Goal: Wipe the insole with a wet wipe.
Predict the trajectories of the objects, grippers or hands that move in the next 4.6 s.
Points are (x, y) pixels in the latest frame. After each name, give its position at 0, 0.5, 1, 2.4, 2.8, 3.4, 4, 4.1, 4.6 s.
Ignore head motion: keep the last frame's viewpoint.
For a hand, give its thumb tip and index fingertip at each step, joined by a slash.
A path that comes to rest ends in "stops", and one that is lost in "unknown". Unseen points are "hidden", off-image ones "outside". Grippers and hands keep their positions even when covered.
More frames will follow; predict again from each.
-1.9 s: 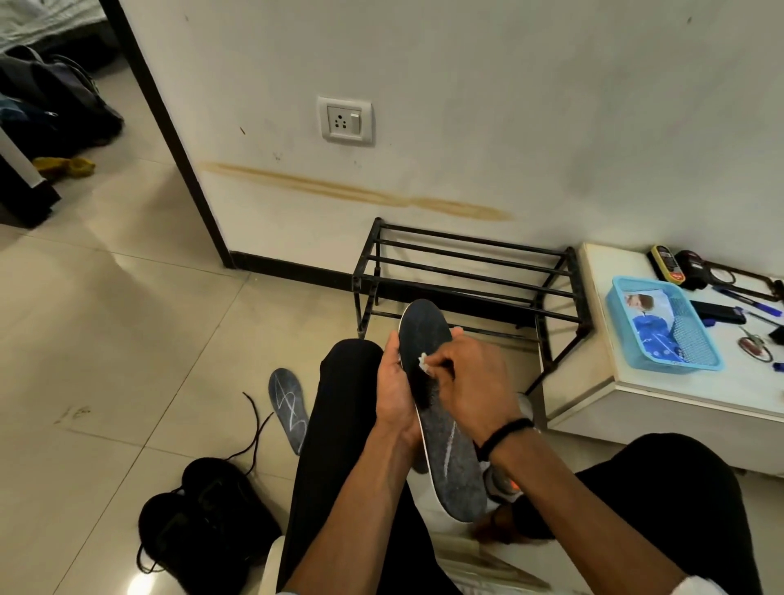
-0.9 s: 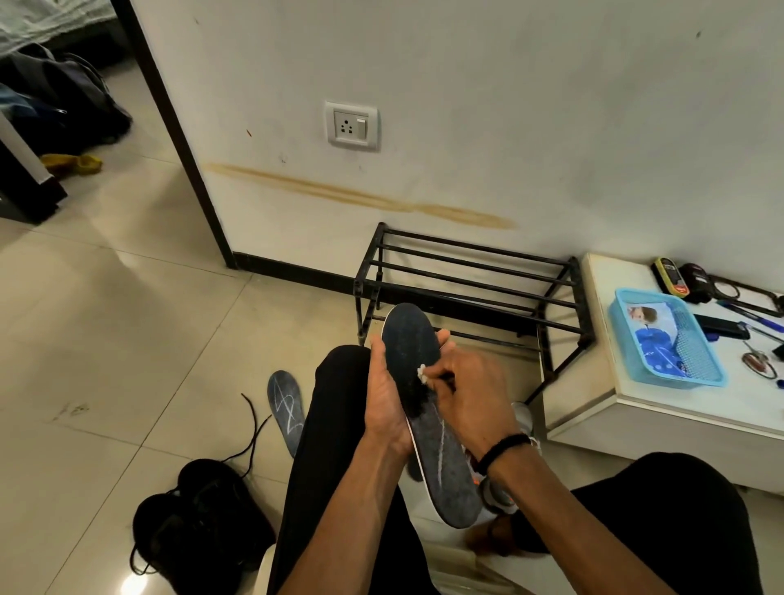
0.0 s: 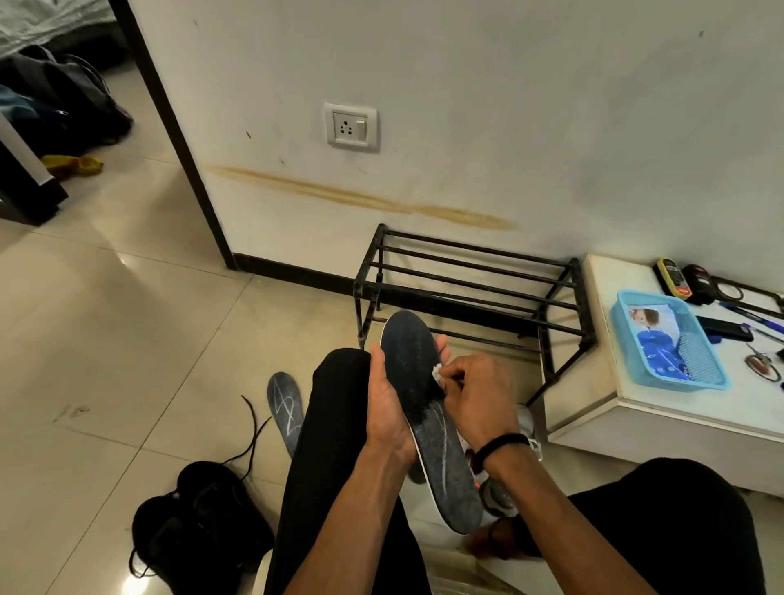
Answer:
dark grey insole: (428, 421) (438, 429) (445, 440) (431, 446) (446, 437) (430, 405) (436, 402) (438, 400) (447, 413)
crumpled white wet wipe: (437, 373) (441, 348) (439, 386) (422, 417) (437, 396) (421, 422) (424, 425) (431, 405) (451, 400)
left hand: (384, 344)/(438, 352) (399, 352)/(451, 355) (410, 354)/(463, 363) (413, 362)/(450, 372) (432, 378)/(471, 388) (410, 355)/(447, 366) (411, 353)/(451, 365) (413, 360)/(455, 372) (419, 364)/(467, 376)
right hand: (440, 378)/(433, 382) (443, 350)/(438, 351) (447, 386)/(441, 391) (432, 422)/(421, 414) (446, 401)/(437, 395) (427, 428)/(421, 432) (429, 427)/(426, 430) (435, 408)/(432, 411) (460, 404)/(448, 399)

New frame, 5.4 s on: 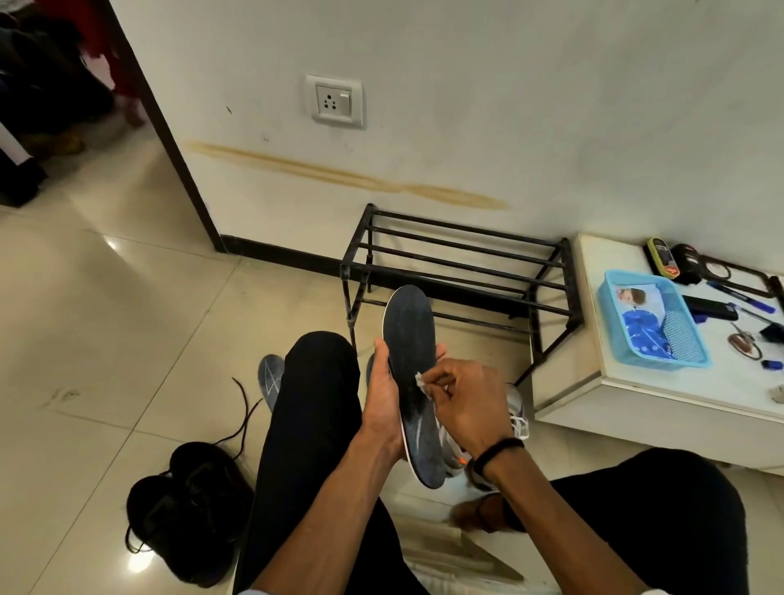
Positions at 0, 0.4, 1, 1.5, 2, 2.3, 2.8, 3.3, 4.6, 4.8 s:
dark grey insole: (412, 384) (423, 391) (421, 389) (429, 398) (429, 409) (422, 420) (423, 425) (419, 421) (427, 368) (424, 364)
crumpled white wet wipe: (420, 382) (435, 382) (417, 392) (418, 373) (413, 343) (395, 369) (420, 327) (423, 310) (440, 387) (423, 401)
left hand: (382, 342)/(439, 355) (390, 349)/(450, 363) (393, 348)/(448, 363) (407, 351)/(457, 367) (412, 357)/(452, 362) (392, 345)/(446, 362) (395, 336)/(443, 348) (395, 332)/(446, 346) (413, 331)/(457, 352) (410, 328)/(457, 351)
right hand: (424, 386)/(422, 383) (437, 387)/(433, 385) (420, 396)/(424, 383) (421, 375)/(427, 367) (417, 346)/(423, 343) (401, 373)/(407, 363) (424, 332)/(429, 325) (428, 310)/(430, 298) (447, 400)/(447, 378) (427, 418)/(425, 398)

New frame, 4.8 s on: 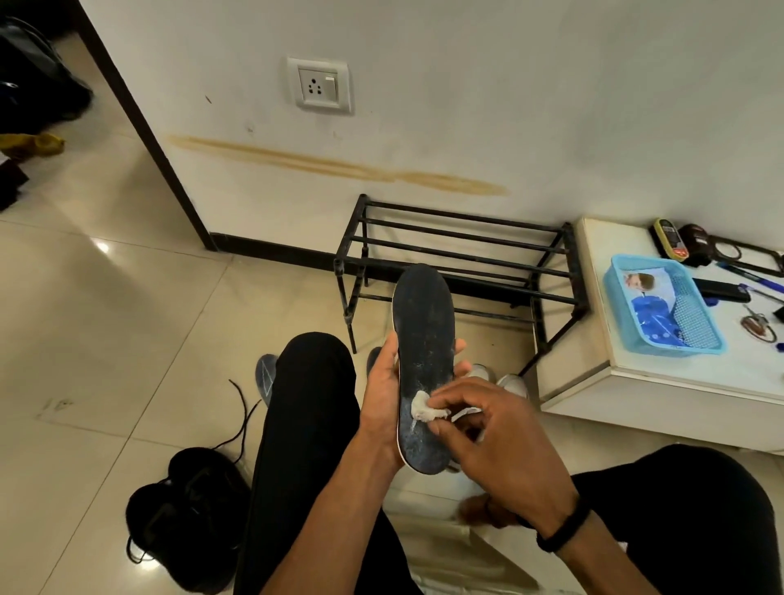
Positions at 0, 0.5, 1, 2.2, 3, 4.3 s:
dark grey insole: (425, 366) (424, 354) (417, 348) (413, 347) (421, 341) (420, 349)
crumpled white wet wipe: (425, 407) (409, 397) (401, 382) (416, 381) (409, 373) (425, 379)
left hand: (408, 327)/(459, 349) (407, 351)/(455, 367) (399, 350)/(440, 354) (393, 350)/(443, 352) (400, 355)/(446, 357) (396, 353)/(439, 362)
right hand: (429, 426)/(427, 404) (414, 405)/(404, 391) (408, 385)/(402, 382) (424, 386)/(416, 383) (416, 375)/(409, 373) (429, 385)/(422, 383)

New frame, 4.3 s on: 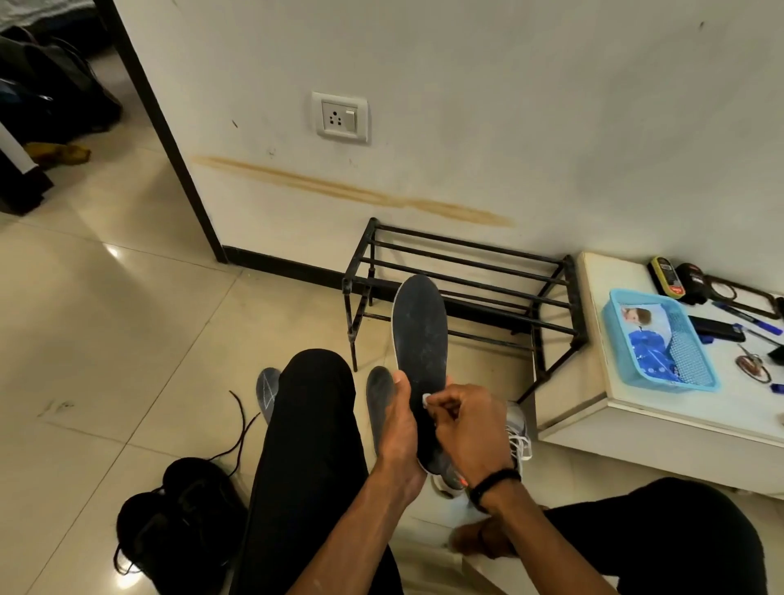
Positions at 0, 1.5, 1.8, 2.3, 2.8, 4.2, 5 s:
dark grey insole: (423, 371) (417, 364) (406, 361) (386, 364) (404, 362) (413, 361) (430, 362)
crumpled white wet wipe: (426, 400) (419, 444) (428, 423) (407, 434) (416, 444) (414, 431) (426, 403)
left hand: (400, 373)/(440, 385) (398, 360)/(442, 378) (387, 363)/(433, 372) (367, 367)/(415, 368) (384, 365)/(434, 372) (392, 366)/(445, 374) (408, 370)/(457, 380)
right hand: (430, 406)/(424, 404) (428, 460)/(417, 446) (431, 430)/(426, 421) (415, 446)/(406, 435) (424, 453)/(412, 446) (427, 437)/(411, 429) (426, 409)/(428, 400)

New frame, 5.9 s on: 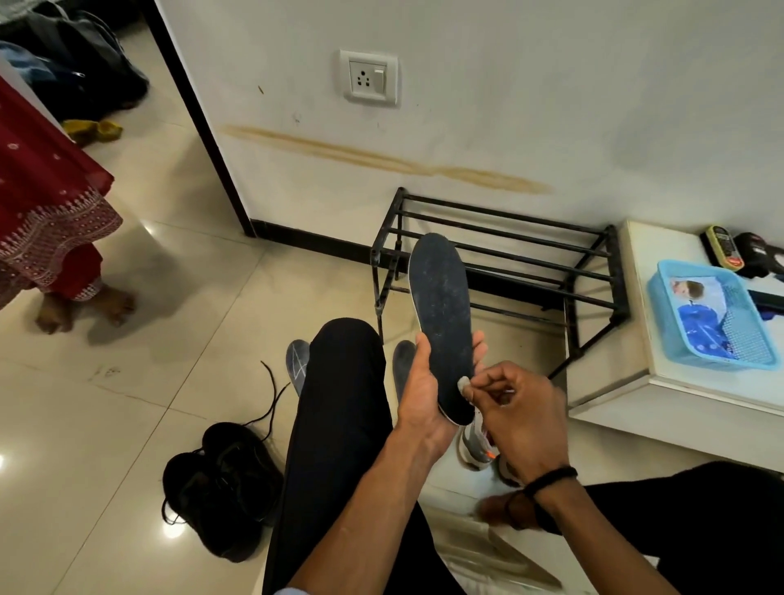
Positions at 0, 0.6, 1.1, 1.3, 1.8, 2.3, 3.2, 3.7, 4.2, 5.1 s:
dark grey insole: (445, 326) (445, 324) (454, 328) (440, 330) (456, 336) (457, 350) (467, 380) (468, 386) (473, 396) (427, 403)
crumpled white wet wipe: (464, 385) (490, 386) (464, 392) (462, 399) (463, 361) (452, 351) (467, 373) (469, 371) (486, 325) (418, 372)
left hand: (425, 339)/(470, 344) (426, 328)/(471, 337) (441, 325)/(483, 345) (427, 325)/(468, 335) (438, 343)/(484, 348) (438, 357)/(476, 357) (453, 340)/(492, 350) (456, 343)/(492, 356) (455, 342)/(503, 367) (419, 361)/(444, 378)
right hand: (463, 385)/(472, 386) (488, 392)/(494, 380) (472, 394)/(465, 375) (473, 403)/(459, 387) (471, 370)/(460, 366) (460, 357)/(447, 359) (483, 375)/(476, 392) (484, 375)/(466, 380) (499, 326)/(484, 325) (429, 376)/(414, 376)

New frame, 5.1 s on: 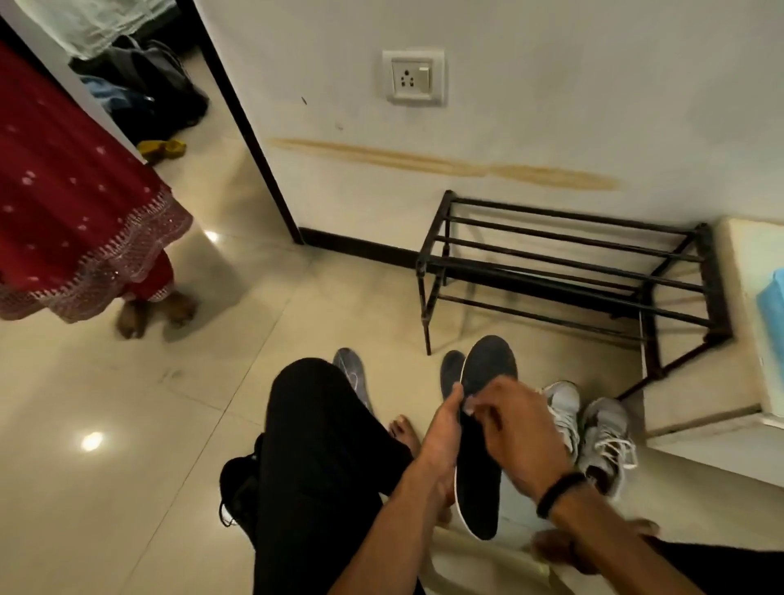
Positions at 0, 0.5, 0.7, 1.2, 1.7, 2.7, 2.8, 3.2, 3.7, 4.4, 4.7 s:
dark grey insole: (479, 437) (438, 402) (425, 396) (429, 387) (429, 387) (429, 387) (429, 387) (429, 387) (429, 387) hidden hidden
crumpled white wet wipe: (469, 405) (489, 417) (482, 407) (466, 391) (458, 378) (545, 349) (567, 361) (554, 433) (509, 355) (500, 368) (512, 357)
grey insole with white scribbles: (353, 380) (353, 380) (353, 380) (354, 377) (355, 365) (562, 456) (605, 495) (579, 530) (546, 512) (534, 530) (536, 525)
left hand: (470, 391)/(499, 408) (433, 406)/(432, 405) (419, 399)/(412, 397) (379, 398)/(365, 400) (372, 399)/(357, 403) (582, 466)/(562, 451) (617, 461)/(592, 431) (497, 345)/(581, 393) (497, 353)/(549, 365) (502, 370)/(552, 387) (504, 374)/(554, 396)
right hand: (481, 410)/(465, 409) (490, 427)/(483, 414) (485, 408)/(477, 403) (471, 388)/(466, 390) (455, 379)/(460, 379) (548, 359)/(552, 345) (568, 375)/(565, 355) (555, 446)/(554, 416) (506, 361)/(508, 346) (504, 374)/(499, 376) (518, 360)/(516, 362)

